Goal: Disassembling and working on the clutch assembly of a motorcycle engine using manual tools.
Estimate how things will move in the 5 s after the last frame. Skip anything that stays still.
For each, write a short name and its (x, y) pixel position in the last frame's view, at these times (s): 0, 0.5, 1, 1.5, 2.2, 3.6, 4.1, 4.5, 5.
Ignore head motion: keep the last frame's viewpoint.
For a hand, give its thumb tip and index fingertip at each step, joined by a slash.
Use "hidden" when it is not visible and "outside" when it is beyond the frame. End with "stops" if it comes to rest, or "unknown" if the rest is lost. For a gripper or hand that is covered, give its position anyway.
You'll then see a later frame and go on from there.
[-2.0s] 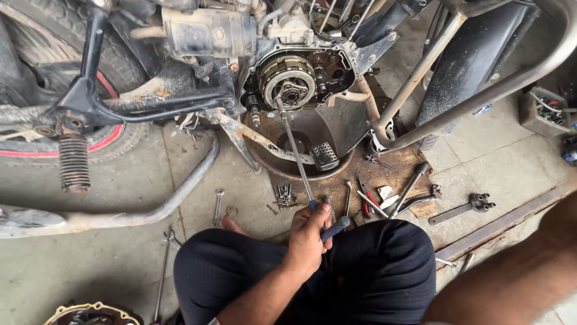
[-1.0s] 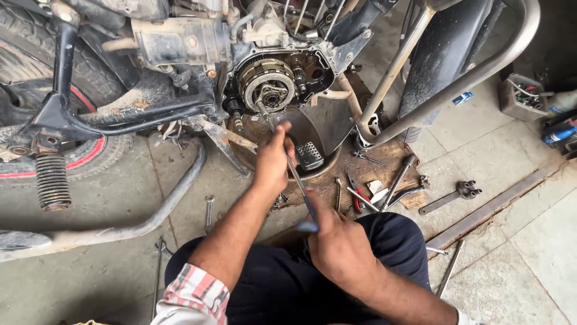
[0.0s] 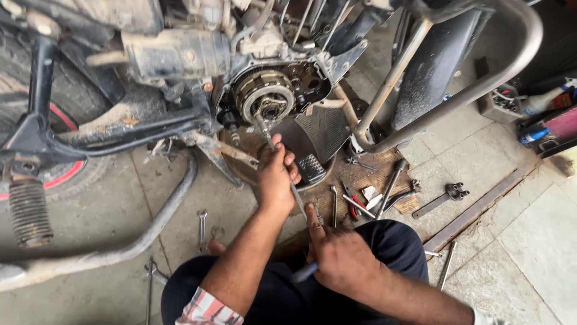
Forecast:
blue T-handle socket wrench: (292, 187) (296, 190) (297, 185) (301, 196) (294, 192) (314, 190) (312, 188) (305, 181) (311, 188)
left hand: (278, 146)/(278, 136) (275, 145)/(280, 136) (285, 148)/(286, 137) (277, 149)/(279, 139) (272, 146)/(273, 135) (297, 148)/(292, 134) (302, 159)/(307, 149) (306, 167)/(308, 155) (305, 165)/(310, 156)
right hand: (313, 252)/(311, 207) (340, 259)/(360, 219) (339, 258)/(393, 210) (319, 296)/(307, 288) (322, 240)/(302, 237) (339, 247)/(321, 217) (340, 257)/(398, 210) (337, 250)/(364, 210) (337, 249)/(360, 214)

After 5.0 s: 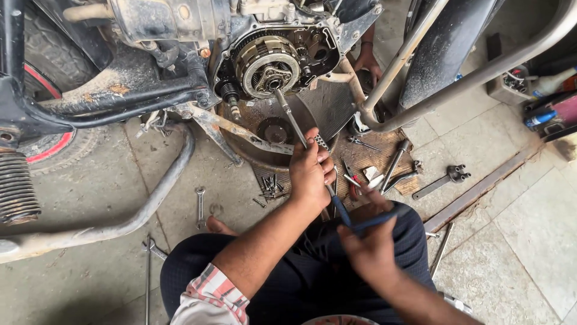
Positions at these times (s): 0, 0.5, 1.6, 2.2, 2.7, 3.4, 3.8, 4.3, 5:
blue T-handle socket wrench: (317, 164) (316, 164) (318, 169) (326, 167) (341, 161) (337, 156) (334, 157) (345, 155) (348, 151)
left hand: (312, 140)/(317, 130) (309, 136)/(313, 127) (301, 129)/(307, 121) (309, 129)/(312, 118) (336, 141)/(308, 113) (343, 157)/(356, 174) (342, 150)/(351, 167) (378, 204)/(375, 197) (380, 182)/(417, 168)
right hand: (341, 229)/(367, 194) (353, 229)/(332, 212) (350, 232)/(347, 209) (342, 233)/(349, 189) (373, 207)/(348, 188) (344, 220)/(364, 172) (436, 166)/(409, 159) (357, 225)/(401, 159) (379, 250)/(399, 190)

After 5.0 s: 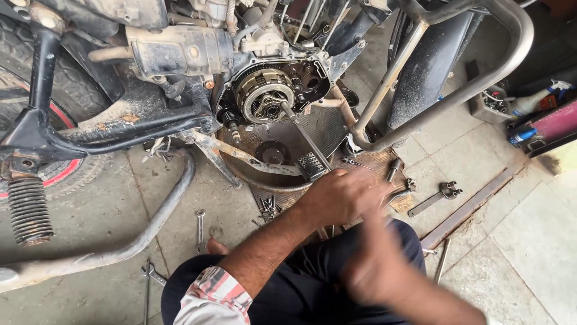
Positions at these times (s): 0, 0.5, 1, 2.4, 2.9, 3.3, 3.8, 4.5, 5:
blue T-handle socket wrench: (330, 168) (328, 167) (319, 167) (308, 177) (309, 176) (318, 184) (311, 182) stops
left hand: (363, 195)/(394, 180) (360, 187)/(384, 170) (349, 183)/(363, 158) (333, 179)/(350, 166) (346, 223)/(346, 210) (362, 203)/(378, 180) (347, 209)/(358, 195) (342, 191)/(359, 177) (340, 187)/(359, 178)
right hand: (359, 253)/(372, 197) (347, 302)/(335, 252) (354, 241)/(373, 198) (436, 219)/(386, 198) (286, 249)/(290, 201) (344, 259)/(374, 273) (448, 184)/(407, 136) (322, 284)/(318, 267) (369, 236)/(337, 261)

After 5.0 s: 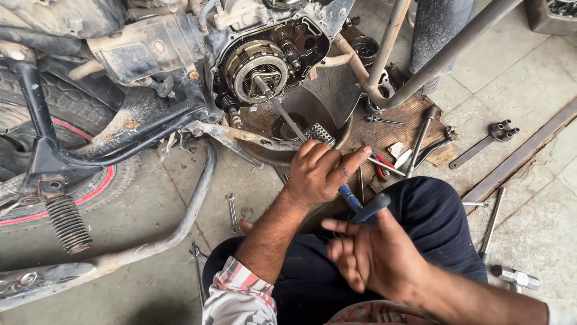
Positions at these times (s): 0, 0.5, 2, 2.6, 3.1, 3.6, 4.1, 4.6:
blue T-handle socket wrench: (316, 153) (313, 150) (315, 154) (314, 150) (317, 153) (318, 153) (313, 154) (318, 166)
left hand: (352, 156)/(370, 144) (347, 157)/(364, 140) (337, 143)/(348, 127) (338, 141)/(344, 123) (356, 163)/(372, 149) (348, 155)/(366, 139) (338, 149)/(351, 130) (340, 155)/(352, 140)
right hand: (391, 207)/(358, 233) (379, 230)/(426, 179) (347, 224)/(348, 193) (346, 218)/(346, 187) (331, 274)/(314, 236) (337, 294)/(325, 242) (368, 250)/(369, 196) (345, 282)/(333, 235)

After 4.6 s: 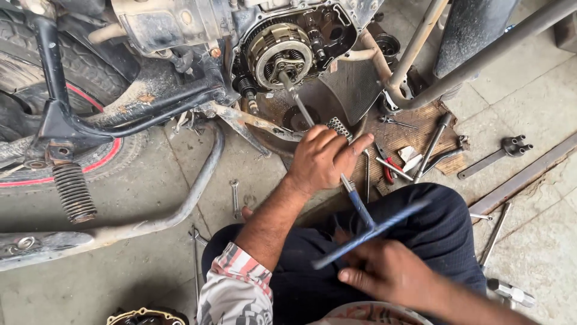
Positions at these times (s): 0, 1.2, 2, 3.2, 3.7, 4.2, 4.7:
blue T-handle socket wrench: (331, 157) (320, 156) (316, 156) (328, 156) (326, 159) (312, 158) (328, 159)
left hand: (355, 147)/(370, 133) (344, 146)/(356, 132) (362, 181)/(368, 159) (354, 147)/(369, 136) (349, 154)/(368, 136) (337, 142)/(350, 132) (369, 189)/(397, 173)
right hand: (349, 276)/(339, 228) (354, 219)/(327, 197) (402, 189)/(389, 162) (431, 161)/(400, 160) (314, 263)/(313, 255) (401, 180)/(398, 173) (317, 293)/(317, 283)

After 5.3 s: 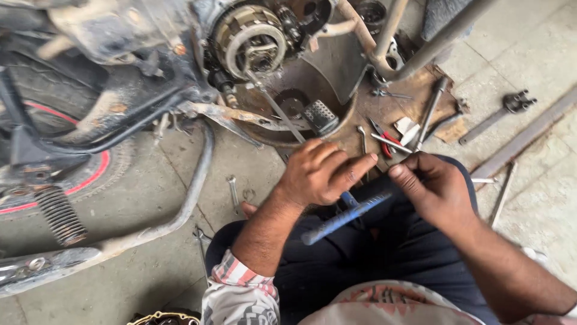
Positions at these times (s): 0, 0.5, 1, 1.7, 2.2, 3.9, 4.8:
blue T-handle socket wrench: (316, 156) (308, 154) (328, 160) (334, 138) (302, 149) (302, 145) (299, 154)
steel hammer: (530, 259) (530, 259) (530, 259) (519, 263) (480, 150) hidden hidden
left hand: (364, 173)/(377, 155) (362, 168)/(367, 152) (344, 161)/(349, 163) (353, 150)/(363, 146) (332, 166)/(329, 168) (348, 174)/(358, 150) (340, 163)/(351, 157)
right hand: (395, 173)/(396, 176) (369, 183)/(352, 185) (503, 219)/(533, 211) (489, 293)/(493, 303) (464, 206)/(468, 214) unknown

